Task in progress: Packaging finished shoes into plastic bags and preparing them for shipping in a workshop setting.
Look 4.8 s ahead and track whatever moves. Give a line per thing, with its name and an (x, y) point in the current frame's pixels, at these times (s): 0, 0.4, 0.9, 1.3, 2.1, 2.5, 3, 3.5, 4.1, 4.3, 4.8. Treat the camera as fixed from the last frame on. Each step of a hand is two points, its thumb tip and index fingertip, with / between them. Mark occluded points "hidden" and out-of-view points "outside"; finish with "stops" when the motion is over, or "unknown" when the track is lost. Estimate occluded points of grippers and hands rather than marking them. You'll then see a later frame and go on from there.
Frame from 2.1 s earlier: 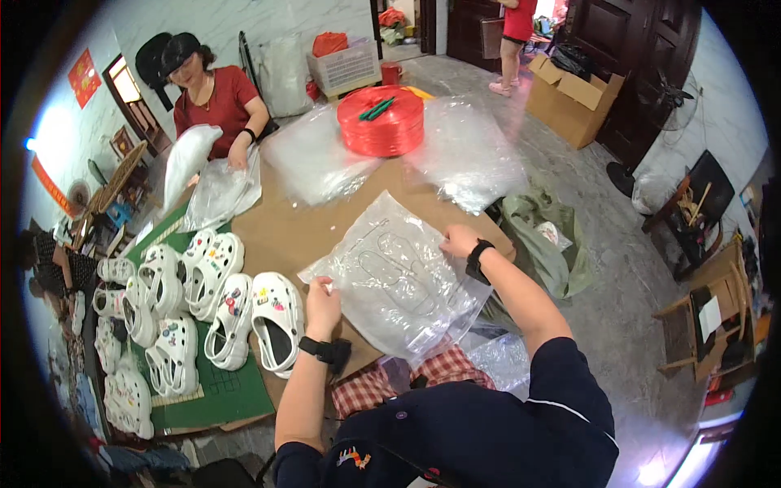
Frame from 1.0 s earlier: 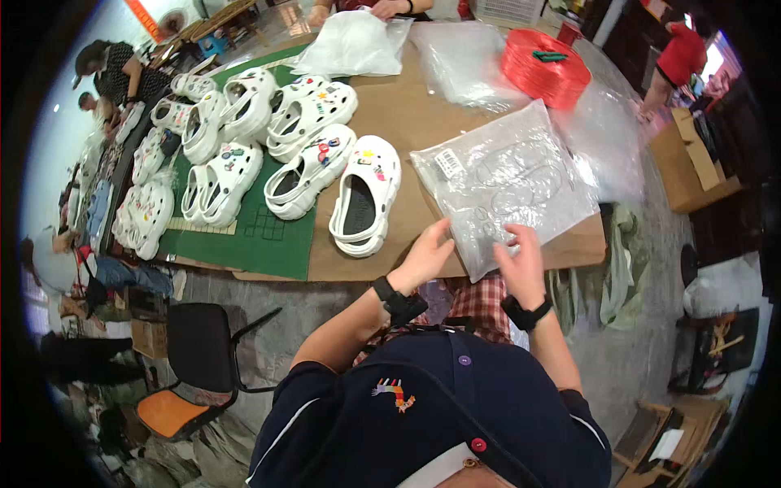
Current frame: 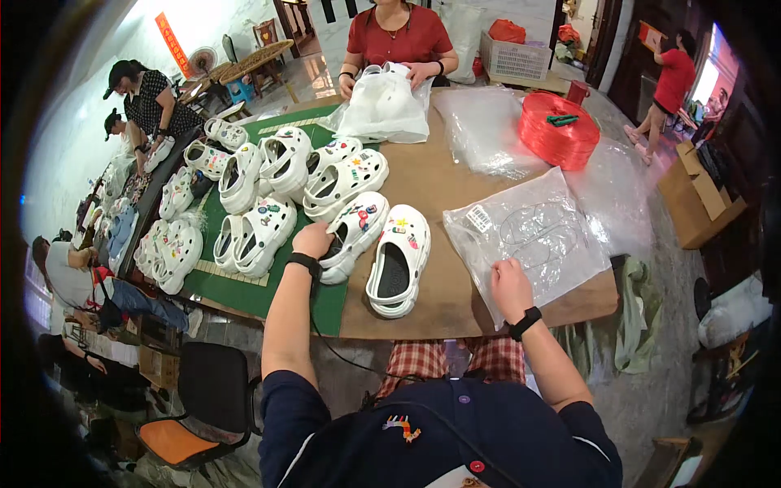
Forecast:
clear plastic bag with shoe outline print: (527, 242) (527, 243) (527, 245) (531, 245) (530, 245) (534, 246) (536, 240) (534, 236) (548, 225) (548, 228) (542, 230)
white clog with red and blue charms: (353, 234) (361, 259) (366, 252) (365, 245) (360, 240) (367, 244) (376, 237) (420, 252) (430, 232) (440, 235) (434, 231)
white clog with yellow and pink charms: (398, 260) (398, 260) (398, 260) (415, 262) (410, 261) (413, 265) (426, 269) (445, 302) (451, 285) (457, 294) (466, 279)
left hand: (336, 235)/(331, 231) (347, 261)/(335, 266) (375, 271)/(358, 272) (391, 267)/(373, 266) (391, 257)/(375, 258) (393, 261)/(379, 259) (391, 261)/(375, 267) (426, 283)/(413, 277) (430, 271)/(419, 264) (440, 277)/(433, 269) (442, 268)/(433, 264)
right hand: (498, 272)/(499, 268) (493, 273)/(495, 273) (492, 273)/(492, 271) (492, 273)/(492, 273) (490, 272)/(489, 271) (495, 274)/(494, 273) (494, 256)/(493, 254) (493, 259)/(492, 257) (491, 262)/(490, 255) (486, 256)/(484, 249) (482, 274)/(478, 258)

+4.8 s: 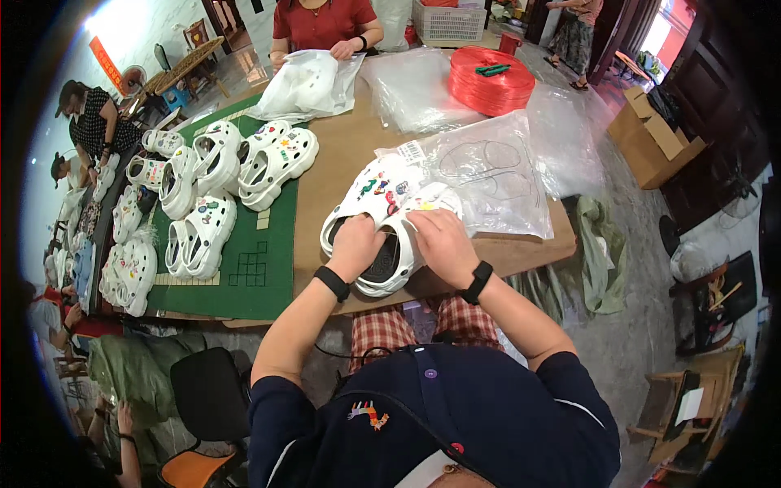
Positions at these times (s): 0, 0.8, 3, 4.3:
clear plastic bag with shoe outline print: (476, 178) (507, 192) (445, 159) (445, 159)
white clog with red and blue charms: (369, 199) (378, 206) (388, 198) (382, 196)
white clog with yellow and pink charms: (406, 242) (418, 258) (423, 239) (408, 243)
left hand: (381, 234)/(372, 232) (402, 248)/(395, 241) (404, 226)/(397, 222) (381, 230)/(371, 224)
right hand: (419, 233)/(412, 217) (425, 175)/(430, 175) (634, 455)/(708, 400) (450, 309)/(453, 308)

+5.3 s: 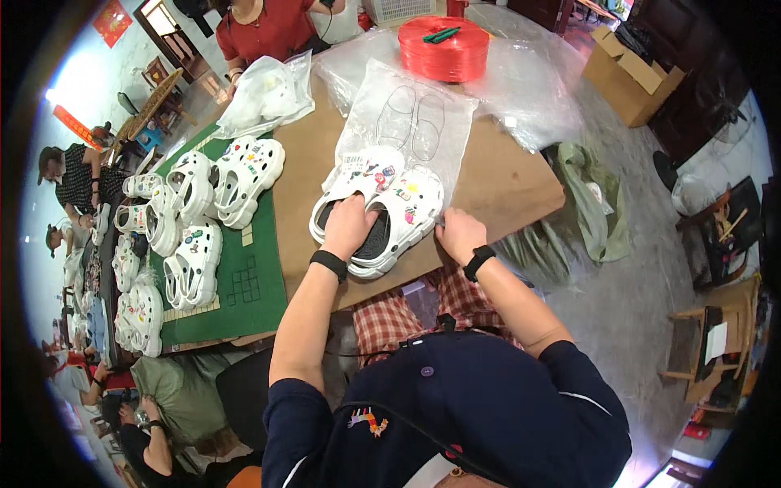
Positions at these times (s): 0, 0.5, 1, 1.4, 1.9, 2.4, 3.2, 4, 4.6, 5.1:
clear plastic bag with shoe outline print: (403, 137) (428, 161) (436, 148) (427, 148) (394, 149) (393, 136) (444, 163) (466, 168) (419, 165) (425, 159)
white clog with red and blue charms: (358, 187) (343, 178) (361, 170) (360, 171) (353, 174) (343, 157) (366, 167) (405, 159) (371, 155) (370, 151)
white clog with yellow and pink charms: (399, 221) (394, 206) (400, 220) (403, 214) (400, 207) (400, 187) (415, 226) (454, 215) (422, 193) (418, 188)
left hand: (374, 213)/(361, 208) (361, 204)/(358, 202) (360, 208)/(356, 205) (364, 205)/(364, 200) (361, 211)/(366, 200) (366, 181)/(359, 183) (396, 203)/(394, 195) (416, 210)/(414, 195) (365, 209)/(365, 199) (373, 183)/(364, 171)
right hand: (442, 225)/(451, 221) (419, 259)/(423, 251) (351, 193)/(359, 177) (334, 178)/(333, 177) (304, 212)/(305, 208) (422, 221)/(432, 204) (375, 195)/(378, 174) (341, 170)/(340, 162) (324, 204)/(329, 204) (403, 235)/(417, 223)

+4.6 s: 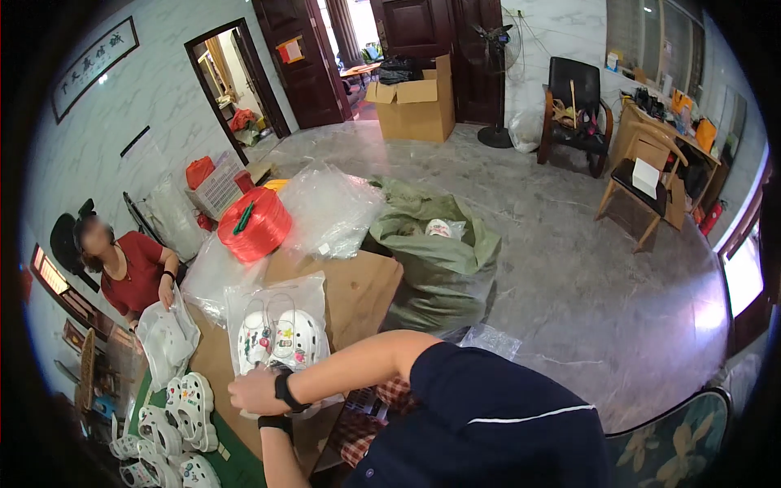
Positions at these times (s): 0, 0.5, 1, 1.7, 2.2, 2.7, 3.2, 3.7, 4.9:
clear plastic bag with shoe outline print: (281, 335) (277, 330) (291, 344) (293, 346) (264, 309) (280, 321) (273, 321) (272, 304) (355, 151)
white clog with red and blue charms: (254, 348) (254, 345) (260, 348) (258, 352) (262, 299) (256, 304) stops
white clog with yellow and pink charms: (300, 351) (297, 349) (299, 341) (308, 347) (292, 315) stops
left hand: (280, 388)/(276, 381) (271, 366)/(261, 361) (282, 359)/(282, 363) (298, 349)/(291, 341) (290, 334)/(283, 320) (265, 370)/(253, 343) (242, 374)/(237, 386) (253, 320)/(252, 322) (515, 156)/(511, 150)
right hand: (246, 403)/(249, 400) (309, 388)/(312, 374) (315, 414)/(315, 407) (261, 349)/(250, 335) (227, 339)/(226, 332) (382, 221)/(383, 225) (465, 232)/(467, 237) (491, 212)/(488, 221) (629, 279)/(628, 284)

